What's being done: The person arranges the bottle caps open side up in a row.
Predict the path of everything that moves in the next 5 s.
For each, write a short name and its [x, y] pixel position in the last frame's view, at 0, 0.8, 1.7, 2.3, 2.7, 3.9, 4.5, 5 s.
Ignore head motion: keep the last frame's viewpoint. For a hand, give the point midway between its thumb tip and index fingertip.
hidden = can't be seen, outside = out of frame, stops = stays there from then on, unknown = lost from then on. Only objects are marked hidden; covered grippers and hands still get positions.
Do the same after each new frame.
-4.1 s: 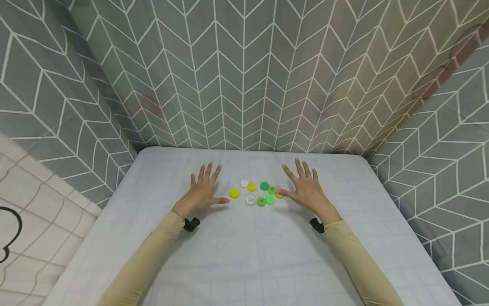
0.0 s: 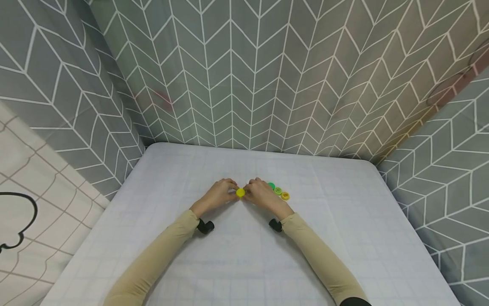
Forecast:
yellow bottle cap: [241, 193] [240, 186] [245, 184] [246, 184] [246, 189] [239, 223] [237, 228] [236, 229]
left hand: [237, 196] [237, 189] [241, 185] [242, 186] [241, 190] [235, 220] [234, 225] [232, 226]
right hand: [241, 196] [241, 188] [245, 188] [247, 186] [247, 192] [241, 221] [240, 225] [238, 226]

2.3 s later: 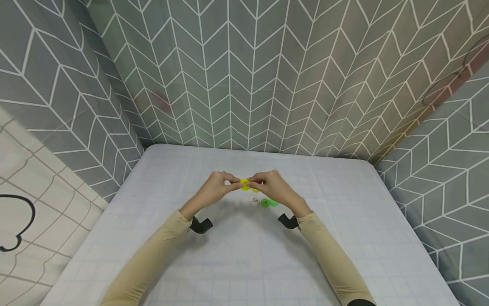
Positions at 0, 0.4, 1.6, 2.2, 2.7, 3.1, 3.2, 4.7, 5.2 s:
yellow bottle cap: [244, 184] [244, 189] [238, 223] [236, 228] stops
left hand: [241, 186] [240, 190] [234, 221] [233, 225] [231, 227] [232, 226] [233, 226] [243, 201] [243, 192]
right hand: [245, 186] [246, 192] [240, 221] [239, 226] [237, 227] [237, 227] [237, 226] [253, 199] [255, 191]

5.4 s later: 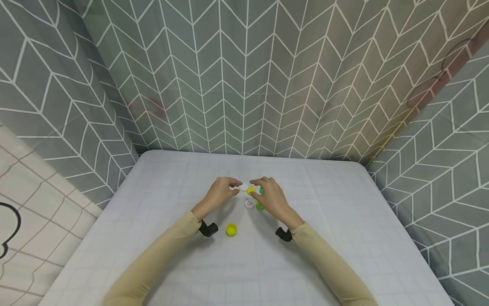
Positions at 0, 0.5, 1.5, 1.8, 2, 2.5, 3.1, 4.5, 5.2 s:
plain white bottle cap: [244, 187] [244, 187] [244, 187] [244, 187] [244, 187] [244, 189] [243, 182] [248, 185] [248, 198]
left hand: [238, 189] [236, 186] [240, 189] [239, 190] [240, 189] [240, 190] [240, 185] [243, 187] [242, 200]

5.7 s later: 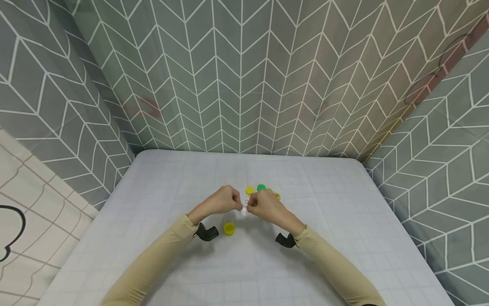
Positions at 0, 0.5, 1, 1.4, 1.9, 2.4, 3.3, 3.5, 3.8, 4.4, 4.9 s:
plain white bottle cap: [244, 212] [244, 225] [244, 229] stops
left hand: [238, 211] [236, 222] [237, 227] [238, 228] [240, 227] [240, 221] [243, 196] [243, 193] [242, 195] [242, 204] [243, 205]
right hand: [247, 211] [248, 223] [246, 228] [245, 228] [244, 226] [244, 220] [251, 196] [252, 193] [251, 195] [247, 204] [245, 205]

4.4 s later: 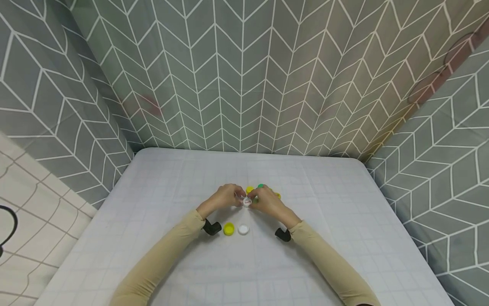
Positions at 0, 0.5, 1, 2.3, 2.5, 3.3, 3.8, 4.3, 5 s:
white bottle cap with red print: [247, 201] [247, 202] [246, 200] [250, 188] [250, 188] [253, 197] [257, 205] [258, 215] [258, 227]
left hand: [242, 203] [243, 204] [243, 204] [247, 191] [247, 190] [249, 196] [252, 204] [253, 215] [253, 227]
right hand: [247, 204] [246, 205] [245, 202] [249, 192] [249, 190] [254, 196] [259, 205] [261, 214] [262, 226]

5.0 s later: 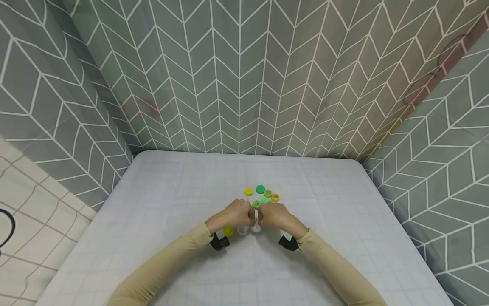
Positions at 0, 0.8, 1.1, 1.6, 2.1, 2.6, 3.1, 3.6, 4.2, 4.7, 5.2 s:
left hand: [251, 227] [252, 230] [253, 229] [254, 225] [249, 210] [246, 198] stops
right hand: [260, 227] [260, 227] [258, 229] [255, 224] [251, 207] [251, 193] [248, 190] [247, 192] stops

